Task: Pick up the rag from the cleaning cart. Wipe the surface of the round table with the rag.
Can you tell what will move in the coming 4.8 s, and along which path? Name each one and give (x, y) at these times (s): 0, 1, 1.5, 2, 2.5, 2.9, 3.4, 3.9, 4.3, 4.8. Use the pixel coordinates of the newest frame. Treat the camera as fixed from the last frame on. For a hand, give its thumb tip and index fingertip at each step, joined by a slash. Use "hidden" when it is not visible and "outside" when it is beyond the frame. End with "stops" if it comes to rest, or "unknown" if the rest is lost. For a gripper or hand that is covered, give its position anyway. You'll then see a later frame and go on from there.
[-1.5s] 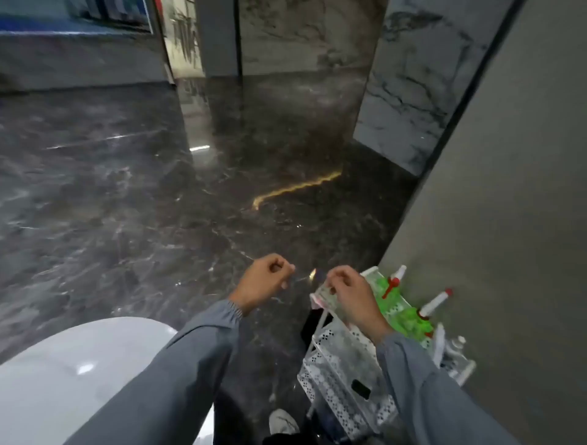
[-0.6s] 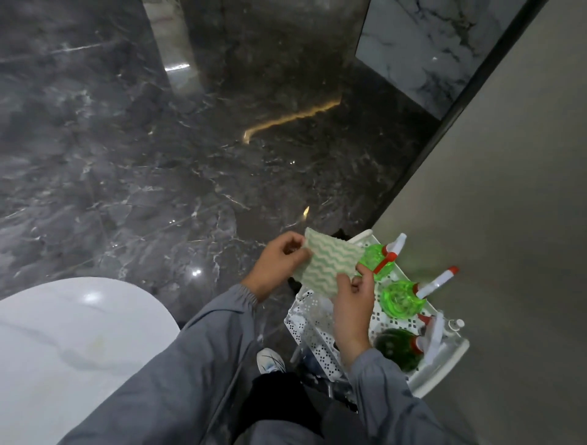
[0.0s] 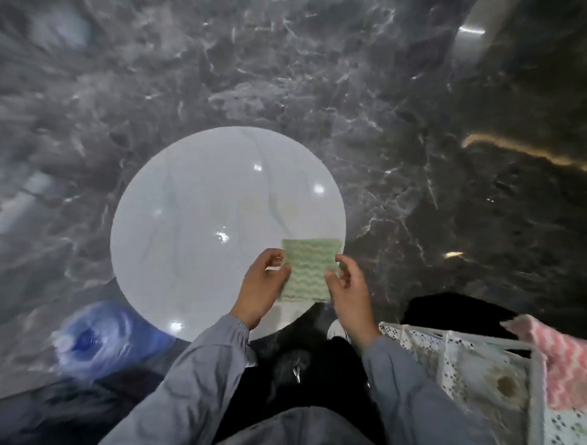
green wavy-striped rag: (309, 269) (267, 301) (255, 324) (256, 320) (262, 320) (293, 280) (322, 251) (303, 254) (252, 310) (280, 285)
left hand: (288, 267)/(290, 258) (234, 327)/(233, 321) (221, 333)/(219, 330) (223, 338)/(220, 331) (225, 332)/(226, 328) stops
right hand: (326, 273)/(330, 257) (250, 312)/(244, 289) (242, 338)/(230, 316) (244, 336)/(231, 313) (249, 335)/(237, 313) (275, 285)/(270, 263) (306, 253)/(304, 232) (287, 259)/(283, 238) (241, 323)/(226, 304) (264, 294)/(256, 270)

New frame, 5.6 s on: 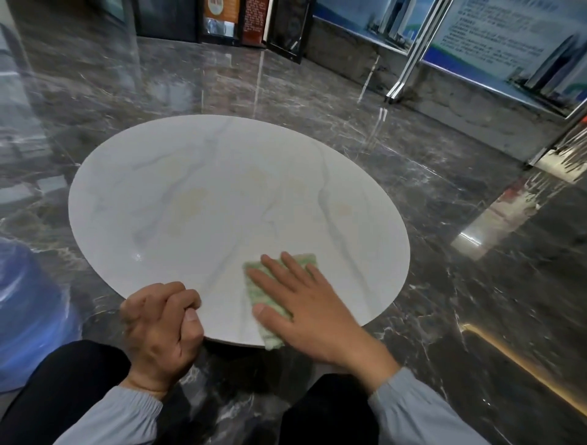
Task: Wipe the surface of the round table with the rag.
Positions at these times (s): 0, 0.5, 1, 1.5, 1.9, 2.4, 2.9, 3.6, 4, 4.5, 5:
green wavy-striped rag: (283, 295) (272, 272) (311, 247) (322, 248) (315, 282) (250, 281) (220, 298) (199, 292) (125, 230) (139, 247) (138, 266)
left hand: (187, 302)/(194, 297) (188, 300)/(195, 297) (188, 305)/(197, 297) (188, 307)/(195, 301) (187, 308)/(187, 305) (175, 304)/(180, 300) (87, 233)/(89, 223) (79, 242)/(62, 212) (79, 245)/(63, 215) (81, 246)/(62, 214) (54, 230)/(62, 206)
right hand: (259, 305)/(251, 264) (244, 277)/(241, 240) (286, 249)/(287, 221) (297, 247)/(300, 221) (292, 286)/(289, 252) (223, 290)/(224, 251) (196, 311)/(186, 270) (174, 308)/(164, 267) (84, 237)/(85, 206) (104, 256)/(100, 221) (105, 280)/(93, 244)

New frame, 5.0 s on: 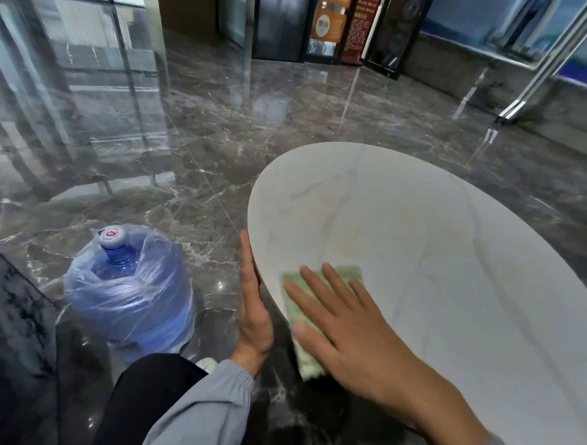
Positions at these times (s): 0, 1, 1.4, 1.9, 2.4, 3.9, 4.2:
green wavy-striped rag: (326, 316) (331, 318) (303, 238) (352, 285) (350, 283) (368, 264) (351, 287)
left hand: (251, 261)/(247, 234) (256, 263)/(246, 233) (264, 262)/(245, 232) (278, 273)/(260, 235) (280, 274)/(265, 237) stops
right hand: (297, 325)/(284, 282) (301, 326)/(290, 282) (274, 238)/(274, 211) (324, 284)/(320, 248) (323, 284)/(321, 247) (340, 262)/(343, 232) (326, 287)/(323, 250)

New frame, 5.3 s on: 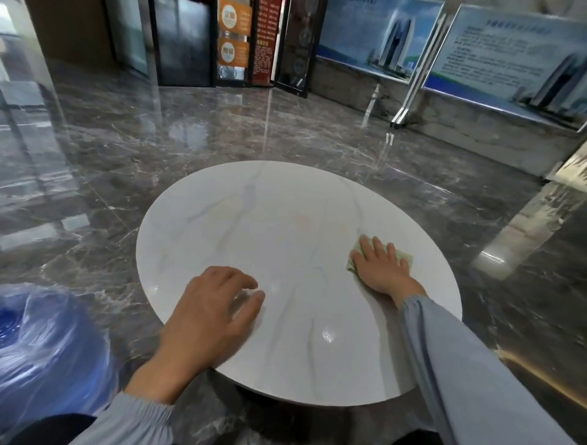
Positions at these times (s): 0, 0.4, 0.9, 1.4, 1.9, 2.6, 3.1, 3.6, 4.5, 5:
green wavy-striped rag: (380, 258) (280, 253) (334, 232) (322, 238) (301, 269) (312, 301) (340, 276) (344, 293) (325, 306) (346, 280)
left hand: (258, 296)/(254, 293) (251, 300)/(248, 295) (251, 301)/(249, 296) (248, 299)/(248, 295) stops
right hand: (356, 254)/(364, 237) (257, 254)/(257, 232) (314, 227)/(318, 212) (301, 236)/(303, 219) (278, 271)/(274, 246) (291, 308)/(280, 274) (316, 277)/(314, 252) (317, 296)/(313, 266) (298, 311)/(295, 277) (321, 280)/(321, 255)

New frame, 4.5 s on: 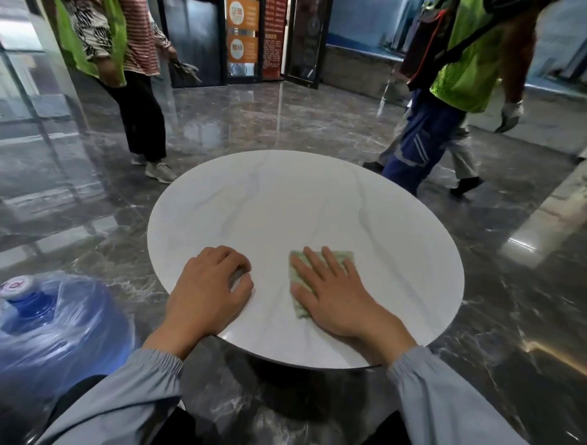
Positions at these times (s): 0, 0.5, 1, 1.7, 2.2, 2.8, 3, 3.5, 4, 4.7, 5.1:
green wavy-striped rag: (323, 281) (345, 257) (345, 268) (331, 229) (216, 212) (226, 201) (185, 207) (220, 193) (210, 180) (191, 188) (191, 217)
left hand: (246, 277)/(246, 273) (247, 274)/(247, 271) (245, 273)/(247, 271) (190, 229)/(162, 216) (191, 236)/(165, 215) (186, 234)/(164, 217) (182, 236)/(163, 218) (184, 237)/(161, 221) (182, 238)/(165, 225) (176, 233)/(164, 223) (174, 227)/(163, 219)
right hand: (296, 285)/(294, 255) (320, 257)/(321, 235) (325, 271)/(319, 244) (309, 229)/(311, 211) (194, 218)/(193, 200) (202, 204)/(202, 188) (165, 213)/(160, 197) (198, 195)/(196, 181) (189, 180)/(189, 169) (168, 191)/(165, 179) (180, 231)/(161, 218)

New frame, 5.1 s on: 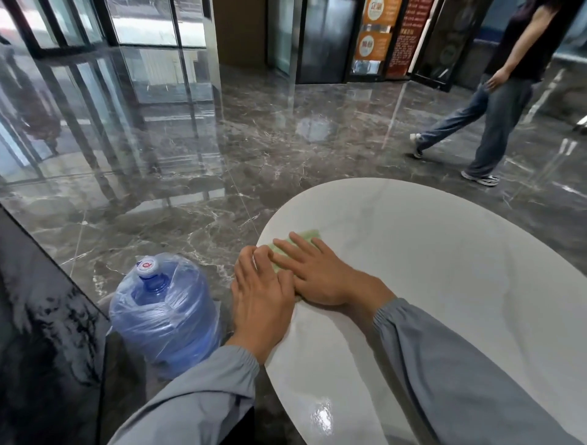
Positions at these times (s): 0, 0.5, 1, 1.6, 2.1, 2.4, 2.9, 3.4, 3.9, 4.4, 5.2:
green wavy-striped rag: (295, 257) (351, 285) (375, 292) (399, 301) (405, 444) (336, 332) (297, 214) (292, 316) (283, 257) (278, 296) (303, 379)
left hand: (278, 271)/(270, 257) (288, 276)/(280, 266) (289, 276)/(282, 272) (288, 275)/(281, 273) (287, 276)/(280, 276) (274, 271)/(264, 258) (253, 260)/(254, 255) (226, 268)/(236, 262) (224, 269)/(235, 262) (209, 278)/(218, 269) (235, 314)/(240, 304)
right hand: (283, 271)/(267, 249) (333, 292)/(324, 262) (351, 292)/(348, 262) (369, 298)/(371, 269) outside/(359, 391) (310, 339)/(304, 298) (273, 214)/(276, 200) (273, 330)/(260, 294) (258, 258)/(256, 235) (252, 305)/(246, 275) (270, 406)/(266, 349)

